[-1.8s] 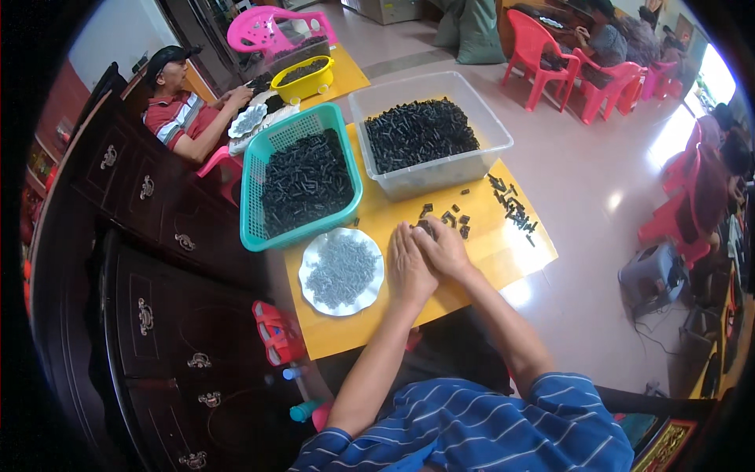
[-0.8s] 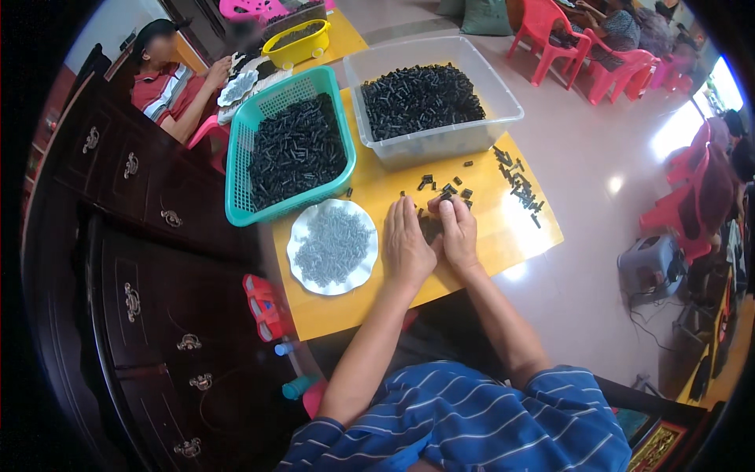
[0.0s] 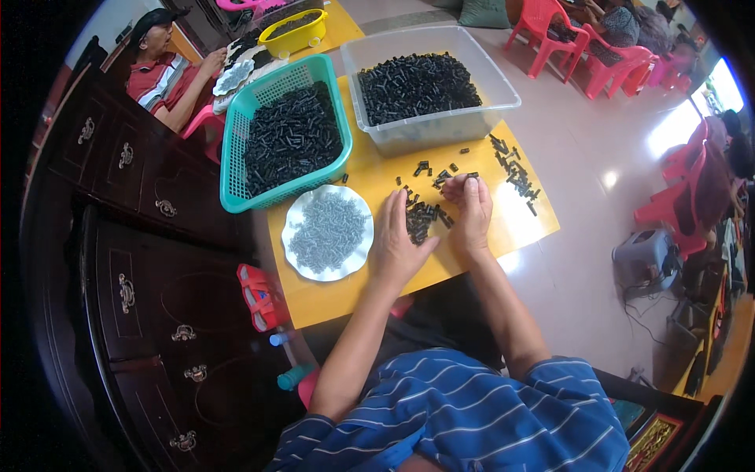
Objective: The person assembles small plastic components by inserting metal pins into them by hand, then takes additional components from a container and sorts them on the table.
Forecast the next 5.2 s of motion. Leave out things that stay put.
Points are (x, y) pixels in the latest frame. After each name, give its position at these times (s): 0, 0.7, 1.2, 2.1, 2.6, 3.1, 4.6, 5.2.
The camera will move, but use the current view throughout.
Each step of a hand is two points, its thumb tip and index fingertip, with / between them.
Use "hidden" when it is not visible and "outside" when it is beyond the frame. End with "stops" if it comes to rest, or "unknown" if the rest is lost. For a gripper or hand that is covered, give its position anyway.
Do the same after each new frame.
small black plastic component: (472, 176) (464, 181) hidden hidden hidden hidden (472, 196) hidden
left hand: (433, 235)/(403, 189) (431, 234)/(404, 192) (429, 231)/(404, 191) (424, 178)/(424, 172) (431, 179)/(432, 174) (431, 170)/(428, 168) (469, 200)/(470, 191) (463, 210)/(470, 198)
right hand: (473, 177)/(456, 178) (460, 186)/(449, 182) (475, 181)/(459, 176) (496, 189)/(498, 184) (507, 185)/(502, 182) (507, 186)/(497, 183) (487, 192)/(476, 194) (473, 200)/(464, 210)

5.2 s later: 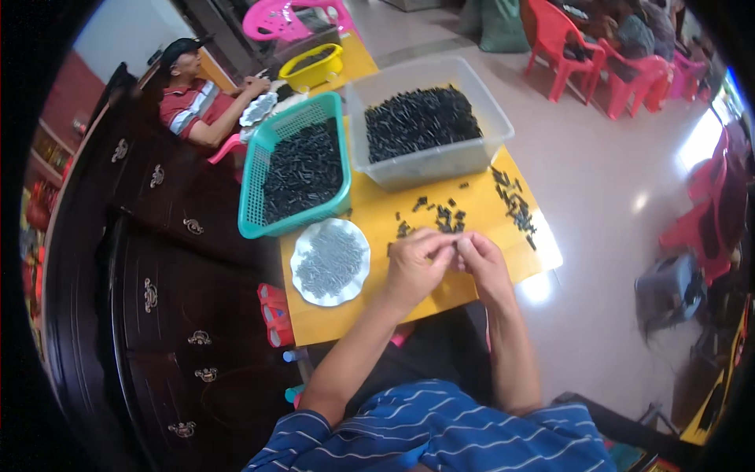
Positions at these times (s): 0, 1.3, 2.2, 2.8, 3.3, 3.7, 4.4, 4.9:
small black plastic component: hidden hidden (444, 247) (464, 236) (464, 236) (431, 261) stops
left hand: (450, 246)/(456, 234) (444, 250)/(447, 243) (437, 255)/(435, 248) (465, 283)/(461, 280) (453, 279)/(452, 269) (422, 261)/(421, 252) (420, 268)/(421, 266) (427, 270)/(423, 261)
right hand: (461, 236)/(453, 245) (454, 243)/(452, 249) (451, 243)/(443, 248) (472, 229)/(455, 231) (470, 232)/(458, 235) (443, 246)/(432, 258) (434, 256)/(433, 268) (433, 252)/(425, 263)

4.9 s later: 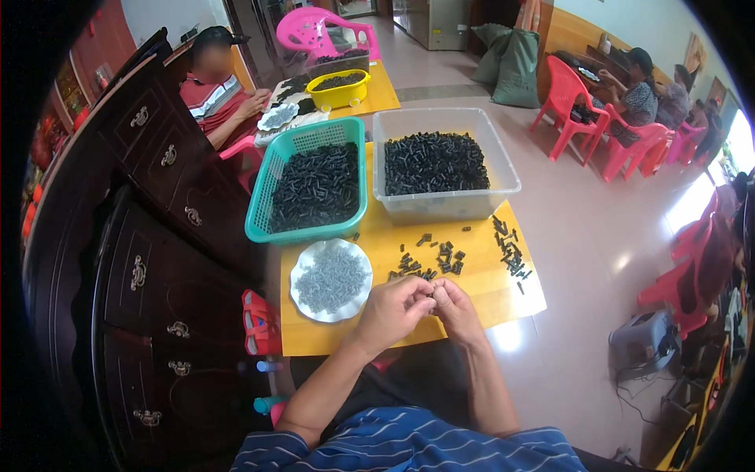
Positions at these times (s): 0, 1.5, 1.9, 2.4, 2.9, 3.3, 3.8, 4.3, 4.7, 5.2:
small pile of black plastic components: (410, 269) (410, 269) (410, 269) (410, 269) (410, 269) (410, 269) (421, 285) (437, 284) (429, 285) (421, 277)
left hand: (431, 298)/(429, 290) (445, 307)/(444, 287) (439, 305)/(441, 285) (438, 311)/(443, 287) (329, 226)/(328, 199) (396, 271)/(398, 259) (418, 270)/(420, 265) (441, 273)/(445, 269) (420, 274)/(423, 275) (439, 302)/(439, 299)
right hand: (437, 283)/(428, 292) (452, 293)/(430, 297) (448, 296)/(431, 298) (439, 295)/(426, 301) (415, 319)/(417, 327) (404, 340)/(406, 338) (398, 328)/(398, 313) (398, 330)/(397, 314) (404, 321)/(406, 311) (466, 282)/(467, 289)

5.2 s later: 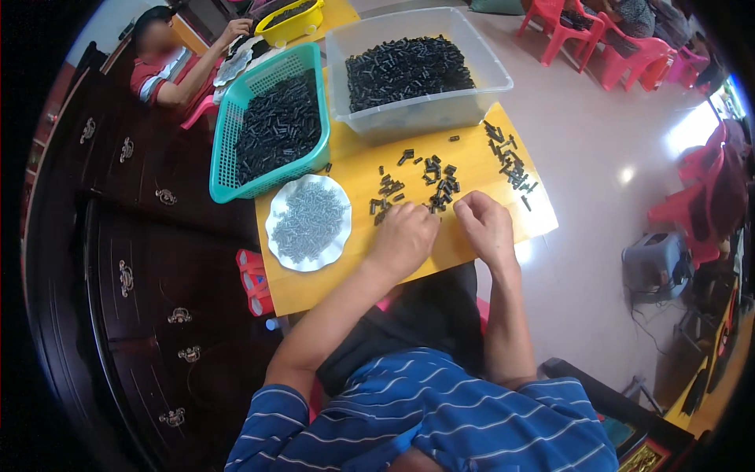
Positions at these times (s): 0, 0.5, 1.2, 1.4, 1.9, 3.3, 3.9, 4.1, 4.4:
slim black plastic piece: hidden hidden hidden hidden (426, 224) hidden (351, 252) stops
left hand: (433, 228)/(432, 224) (430, 248)/(427, 244) (426, 239)/(427, 232) (420, 239)/(421, 232) (420, 235)/(420, 227) (353, 265)/(349, 267) (348, 262)/(349, 257) (352, 263)/(350, 259) (323, 250)/(307, 235)
right hand: (461, 201)/(464, 209) (450, 207)/(454, 212) (438, 214)/(444, 215) (436, 210)/(440, 211) (453, 206)/(458, 208) (444, 209)/(451, 213) stops

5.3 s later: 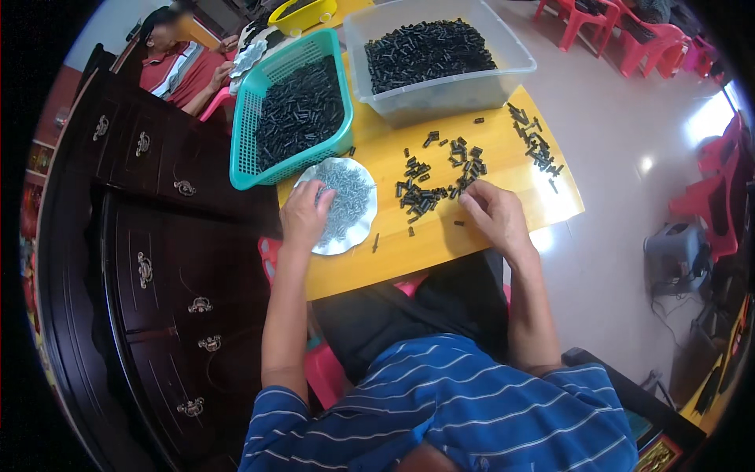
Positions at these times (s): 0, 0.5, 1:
left hand: (333, 191)/(323, 184) (336, 178)/(328, 181) (447, 155)/(437, 157)

